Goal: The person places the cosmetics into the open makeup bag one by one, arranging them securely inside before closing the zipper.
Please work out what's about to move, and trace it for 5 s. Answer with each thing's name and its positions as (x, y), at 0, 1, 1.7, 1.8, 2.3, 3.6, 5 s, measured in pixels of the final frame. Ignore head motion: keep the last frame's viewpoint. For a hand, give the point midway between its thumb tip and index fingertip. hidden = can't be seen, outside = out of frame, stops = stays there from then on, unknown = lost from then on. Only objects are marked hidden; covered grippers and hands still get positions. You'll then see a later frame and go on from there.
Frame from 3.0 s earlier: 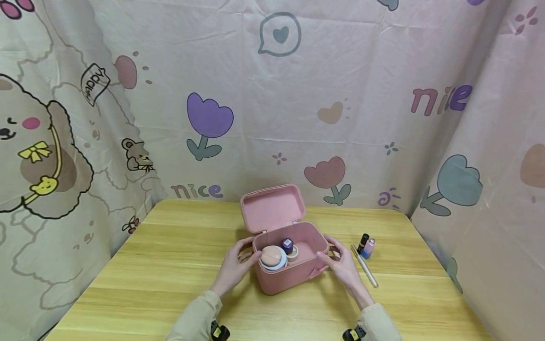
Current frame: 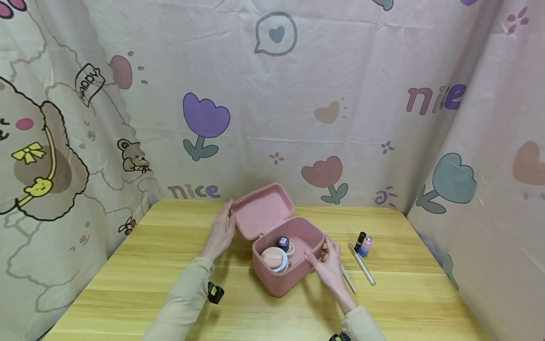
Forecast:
pale pink makeup brush: (346, 274) (346, 274) (346, 274) (346, 274) (346, 274) (346, 274) (342, 258)
left hand: (226, 209) (224, 221) (225, 231) stops
right hand: (312, 246) (311, 243) (309, 246) (310, 245) (310, 242) (333, 245) (335, 257)

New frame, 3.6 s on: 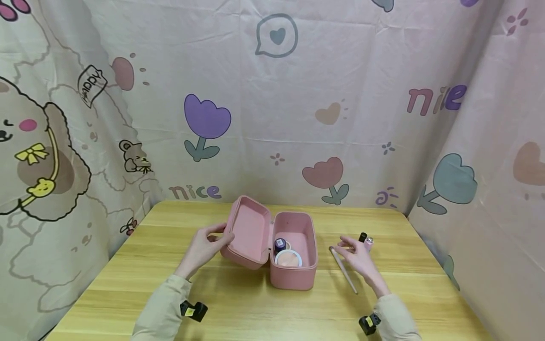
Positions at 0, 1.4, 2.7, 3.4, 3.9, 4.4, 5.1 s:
pale pink makeup brush: (344, 270) (343, 259) (307, 219) (298, 234) (296, 240) (294, 248) (292, 249)
right hand: (333, 246) (336, 257) (300, 214) (289, 228) (285, 233) (288, 232) (288, 230)

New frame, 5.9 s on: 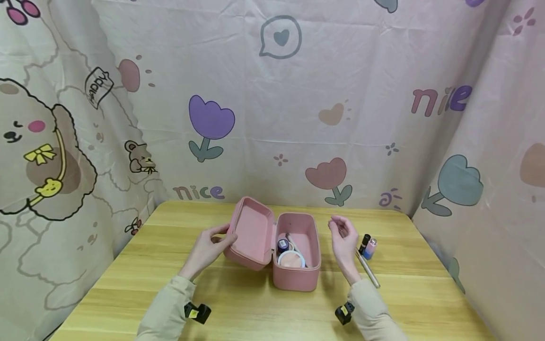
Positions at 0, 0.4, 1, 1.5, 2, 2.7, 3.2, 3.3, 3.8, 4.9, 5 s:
silver cosmetic pencil: (367, 269) (367, 269) (364, 265) (364, 264) (362, 265) (358, 261) (356, 250) (354, 246) (348, 231) (327, 214) (322, 212)
right hand: (327, 221) (341, 235) (358, 259) (360, 266) (361, 265) (355, 265) (351, 252) (349, 248) (343, 232) (322, 214) (316, 212)

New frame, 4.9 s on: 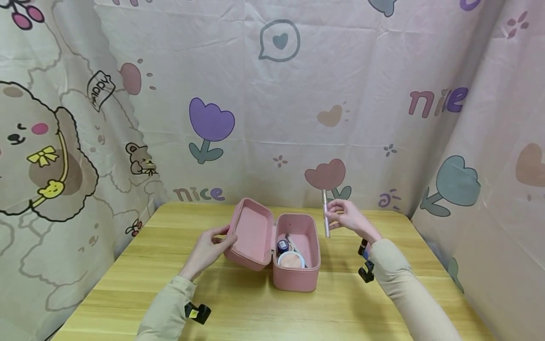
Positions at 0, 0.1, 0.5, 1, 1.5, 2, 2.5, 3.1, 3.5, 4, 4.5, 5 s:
silver cosmetic pencil: (326, 214) (321, 212) (310, 213) (301, 223) (301, 231) (301, 233) (298, 248) stops
right hand: (321, 214) (315, 213) (304, 212) (296, 222) (295, 230) (297, 232) (299, 230) (299, 229) (304, 222) (336, 209) (368, 227) (368, 245)

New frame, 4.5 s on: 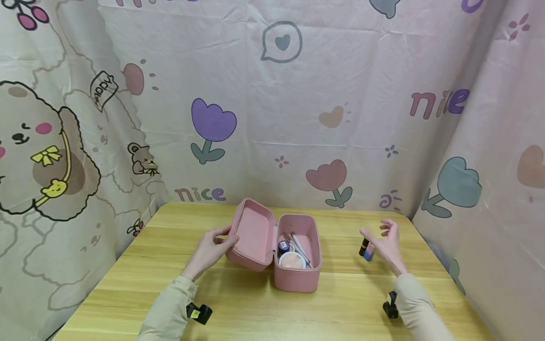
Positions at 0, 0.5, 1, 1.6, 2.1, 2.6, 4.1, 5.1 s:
pink and blue bottle: (370, 251) (370, 251) (372, 249) (379, 227) (357, 212) (325, 209) (302, 231) (303, 232)
right hand: (370, 228) (369, 246) (371, 244) (381, 221) (357, 205) (323, 201) (297, 226) (299, 225)

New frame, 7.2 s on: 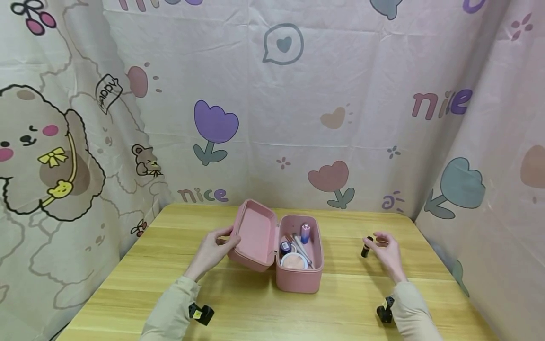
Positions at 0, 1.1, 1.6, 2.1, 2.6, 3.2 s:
black lipstick tube: (367, 247) (366, 245) (359, 235) (344, 224) (328, 217) (314, 225)
right hand: (366, 239) (366, 239) (361, 229) (346, 218) (330, 212) (312, 219)

